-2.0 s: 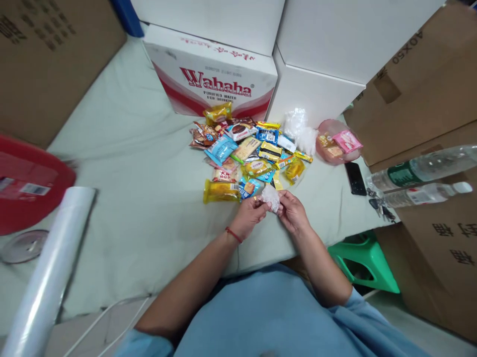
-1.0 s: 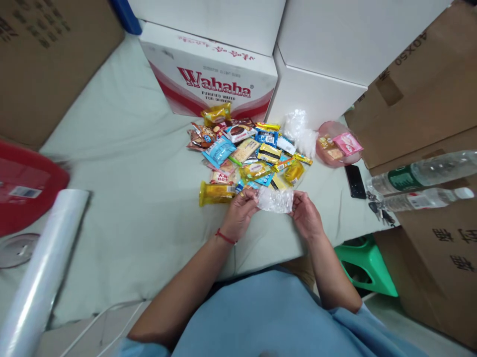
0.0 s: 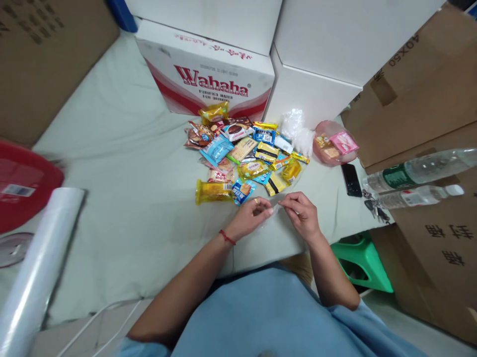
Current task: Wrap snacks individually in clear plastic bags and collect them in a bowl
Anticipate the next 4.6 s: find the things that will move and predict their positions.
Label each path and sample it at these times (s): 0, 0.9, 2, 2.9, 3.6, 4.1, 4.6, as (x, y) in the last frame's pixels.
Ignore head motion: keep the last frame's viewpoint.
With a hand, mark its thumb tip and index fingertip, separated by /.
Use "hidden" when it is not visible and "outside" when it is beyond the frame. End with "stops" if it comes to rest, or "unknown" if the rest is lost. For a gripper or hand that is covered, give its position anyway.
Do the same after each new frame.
clear plastic wrap sheet: (273, 205) (265, 201) (271, 204) (284, 211) (260, 222) (285, 219) (256, 199)
left hand: (273, 208)/(269, 209) (260, 194)/(256, 200) (254, 191)/(250, 196) (263, 199)/(259, 202) (209, 209)/(198, 208) (286, 230)/(279, 223) (230, 195)/(234, 202)
right hand: (285, 205)/(277, 205) (277, 199)/(278, 201) (298, 198)/(299, 198) (314, 208)/(314, 206) (299, 204)/(299, 205) (297, 196)/(299, 197) unknown

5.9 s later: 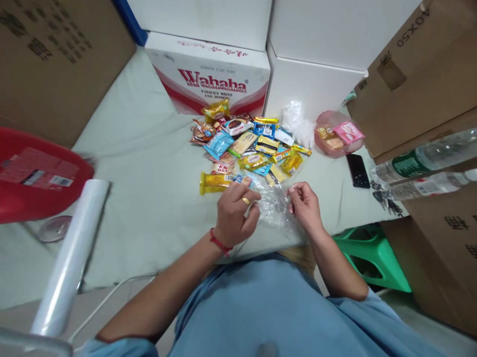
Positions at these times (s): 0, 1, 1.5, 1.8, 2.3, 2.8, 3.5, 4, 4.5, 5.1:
clear plastic wrap sheet: (270, 204) (248, 224) (262, 220) (269, 220) (261, 222) (266, 226) stops
white chocolate-cake snack packet: (238, 125) (238, 125) (238, 125) (238, 125) (238, 125) (236, 125) (270, 189) (265, 209) (260, 210) (255, 208)
left hand: (258, 202)/(264, 199) (210, 249)/(198, 244) (239, 230)/(243, 222) (245, 218)/(251, 200) (241, 215)/(246, 198) (242, 214)/(246, 198) (245, 209)/(249, 192) (245, 209)/(249, 193) (245, 209)/(248, 192) (241, 210)/(244, 192)
right hand: (289, 187)/(293, 192) (280, 190)/(282, 193) (289, 188)/(289, 190) (297, 185)/(298, 186) (286, 219)/(279, 209) (248, 128)/(242, 118) (275, 198)/(270, 187) (265, 205)/(261, 193) (264, 218)/(257, 202) (264, 217)/(251, 201)

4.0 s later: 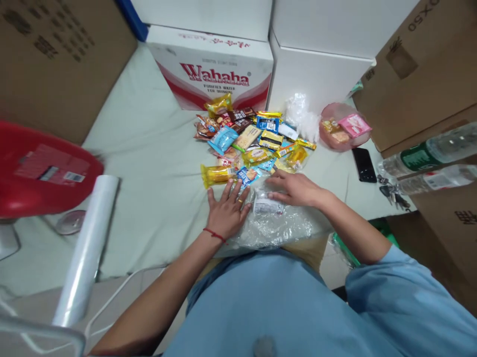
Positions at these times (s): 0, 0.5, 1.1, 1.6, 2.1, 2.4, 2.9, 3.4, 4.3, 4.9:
clear plastic wrap sheet: (271, 222) (271, 222) (271, 222) (265, 216) (265, 211) (263, 206) (260, 197) (258, 197) (251, 200) (256, 204)
white chocolate-cake snack packet: (268, 203) (263, 205) (259, 202) (263, 202) (263, 202) (263, 202) (263, 202) (263, 202) (256, 199) (256, 205)
left hand: (249, 204)/(252, 188) (248, 204)/(252, 187) (245, 204)/(247, 187) (221, 219)/(241, 204) (237, 234)/(244, 212) (238, 217)/(242, 218) (226, 200)/(226, 203) (229, 197)/(222, 187) (225, 197)/(222, 181) (242, 199)/(237, 204)
right hand: (269, 200)/(265, 188) (267, 212)/(260, 196) (268, 211)/(255, 196) (298, 231)/(290, 224) (293, 195)/(289, 197) (288, 187)/(288, 190) (289, 173)/(289, 173) (254, 172)/(251, 168) (258, 212)/(246, 206) (259, 220)/(248, 211)

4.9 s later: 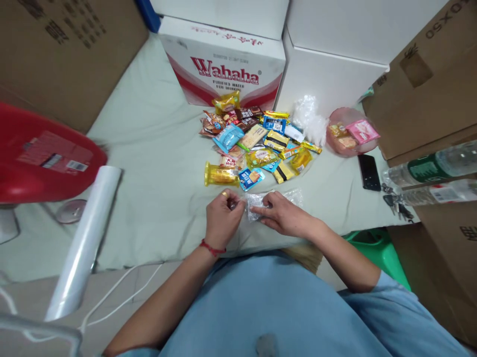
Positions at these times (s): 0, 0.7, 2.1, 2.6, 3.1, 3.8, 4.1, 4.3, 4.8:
clear plastic wrap sheet: (259, 205) (271, 202) (282, 198) (316, 152) (340, 120) hidden hidden hidden hidden
white chocolate-cake snack packet: (257, 205) (263, 202) (281, 198) (316, 153) (340, 120) (347, 117) stops
clear plastic wrap sheet: hidden hidden hidden hidden hidden (318, 131) (317, 132) (326, 141) (305, 186)
small crumpled plastic wad: hidden hidden hidden hidden hidden hidden hidden (319, 141) (320, 163)
left hand: (245, 199)/(240, 204) (260, 217)/(269, 202) (271, 206)/(269, 196) (212, 229)/(212, 221) (209, 231)/(214, 219) (207, 231)/(214, 224) (209, 227)/(215, 221) (214, 221)/(217, 214) (303, 197)/(300, 191)
right hand: (261, 221)/(249, 211) (289, 200)/(288, 199) (295, 191)/(286, 185) unknown

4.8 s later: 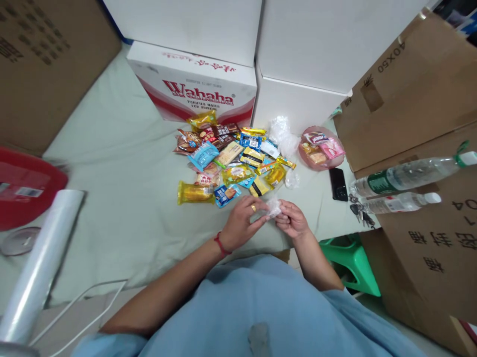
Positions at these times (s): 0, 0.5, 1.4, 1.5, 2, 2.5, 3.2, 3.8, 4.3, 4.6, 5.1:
clear plastic wrap sheet: (273, 206) (251, 208) (240, 212) (240, 208) (234, 215) (224, 214) (222, 211) (222, 215) (226, 214) (233, 215) (217, 212)
left hand: (270, 217)/(269, 210) (250, 210)/(247, 211) (234, 218)/(238, 218) (234, 215)/(238, 216) (212, 200)/(213, 209) (203, 202)/(203, 210) (199, 202)/(201, 209) (196, 202)/(197, 209) (191, 202)/(192, 209) (196, 201)/(197, 209) (192, 211)/(193, 207)
right hand: (281, 208)/(279, 209) (248, 219)/(255, 208) (251, 199)/(253, 202) (248, 205)/(250, 199) (256, 206)/(258, 206) (243, 213)/(244, 215) (247, 212)/(248, 200) (247, 213)/(254, 205) (270, 208)/(270, 192) (287, 206)/(289, 204) (237, 217)/(235, 219)

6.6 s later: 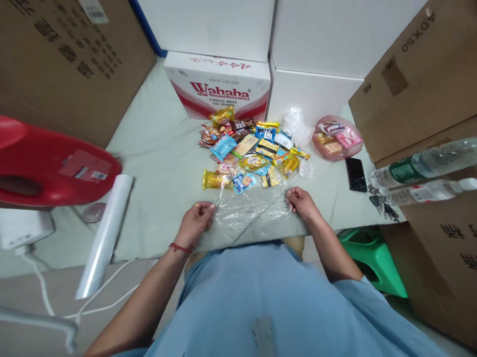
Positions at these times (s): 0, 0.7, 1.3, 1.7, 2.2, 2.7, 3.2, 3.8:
clear plastic wrap sheet: (251, 212) (266, 214) (248, 219) (248, 219) (248, 219) (248, 219) (244, 211) (243, 209)
light blue snack packet: (223, 148) (223, 148) (220, 150) (253, 161) (250, 207) stops
left hand: (216, 205)/(210, 208) (241, 218)/(240, 201) (239, 220)/(237, 201) (238, 219)/(237, 201) (238, 219)/(238, 199) (233, 219)/(232, 199) (209, 214)/(223, 201) (221, 211)/(220, 214)
right hand: (284, 194)/(289, 195) (287, 211)/(287, 199) (234, 147)/(223, 139) (256, 168)/(255, 156) (259, 214)/(249, 198) (256, 221)/(254, 199) (274, 238)/(268, 236) (272, 197)/(270, 197)

